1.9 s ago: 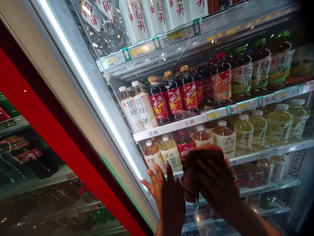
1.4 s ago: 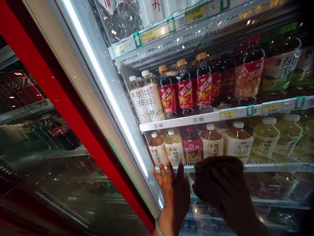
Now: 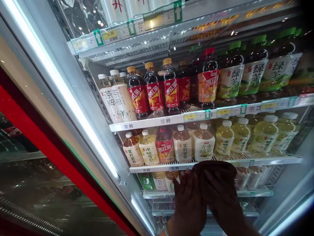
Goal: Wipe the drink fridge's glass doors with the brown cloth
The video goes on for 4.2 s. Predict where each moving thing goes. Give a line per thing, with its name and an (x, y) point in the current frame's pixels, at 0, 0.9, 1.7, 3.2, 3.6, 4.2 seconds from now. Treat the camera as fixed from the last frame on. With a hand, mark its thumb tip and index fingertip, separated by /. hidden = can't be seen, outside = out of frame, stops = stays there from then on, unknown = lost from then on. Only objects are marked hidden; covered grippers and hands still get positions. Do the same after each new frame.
brown cloth: (214, 177) (249, 174) (266, 174) outside outside (300, 175)
left hand: (199, 190)/(195, 175) (225, 182)/(227, 165) (240, 181)/(242, 163) (277, 177)/(290, 157) (275, 176)/(288, 155) (250, 183)/(258, 166)
right hand: (212, 187)/(204, 179) (247, 184)/(239, 177) (261, 183)/(254, 176) (297, 173)/outside (299, 170)/outside (271, 182)/(286, 169)

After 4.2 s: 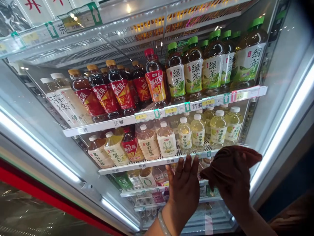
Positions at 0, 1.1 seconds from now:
brown cloth: (228, 164) (151, 174)
left hand: (193, 175)/(196, 159) (136, 179)/(129, 167)
right hand: (211, 172)/(218, 160) (149, 186)/(141, 179)

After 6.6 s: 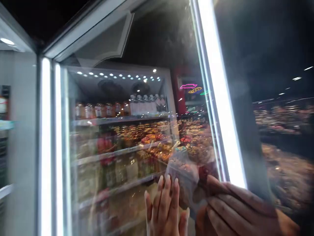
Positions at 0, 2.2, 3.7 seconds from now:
brown cloth: (209, 197) outside hidden
left hand: (176, 202)/(176, 182) outside (89, 62)/(93, 51)
right hand: (221, 220)/(204, 212) outside unknown

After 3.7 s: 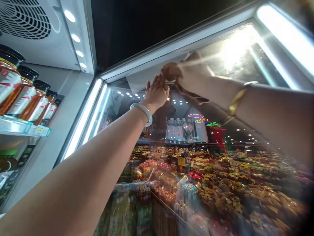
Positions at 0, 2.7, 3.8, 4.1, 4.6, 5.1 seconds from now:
brown cloth: hidden (93, 136) (109, 189) (113, 185) (120, 207) (135, 228)
left hand: (165, 86)/(166, 78) (86, 154)/(93, 145) (101, 186)/(99, 168) (106, 192)/(106, 172) (119, 200)/(114, 178) (125, 210)/(119, 189)

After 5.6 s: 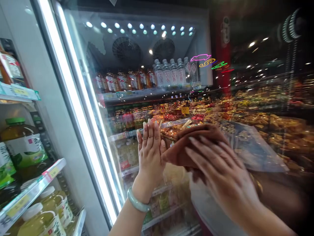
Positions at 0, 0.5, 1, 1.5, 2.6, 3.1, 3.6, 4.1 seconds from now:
brown cloth: (196, 147) (273, 135) outside outside (303, 231) (239, 198) (193, 186) hidden
left hand: (161, 141)/(156, 124) (210, 147)/(208, 123) (255, 152)/(252, 123) outside/(308, 155) (261, 206)/(262, 187) (203, 197)/(203, 183) (171, 202)/(166, 185) outside/(178, 197)
right hand: (196, 162)/(187, 146) (263, 150)/(257, 131) outside outside outside/(298, 230) (236, 214)/(230, 203) (191, 204)/(184, 194) unknown

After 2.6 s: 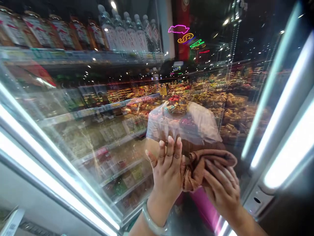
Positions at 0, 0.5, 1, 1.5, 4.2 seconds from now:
brown cloth: (206, 167) (166, 155) (127, 154) hidden (45, 180)
left hand: (184, 157)/(180, 140) (139, 163)/(134, 149) (102, 176)/(89, 160) (104, 203)/(95, 169) (57, 178)/(42, 170)
right hand: (205, 174)/(200, 167) (164, 169)/(153, 161) (124, 172)/(114, 164) unknown

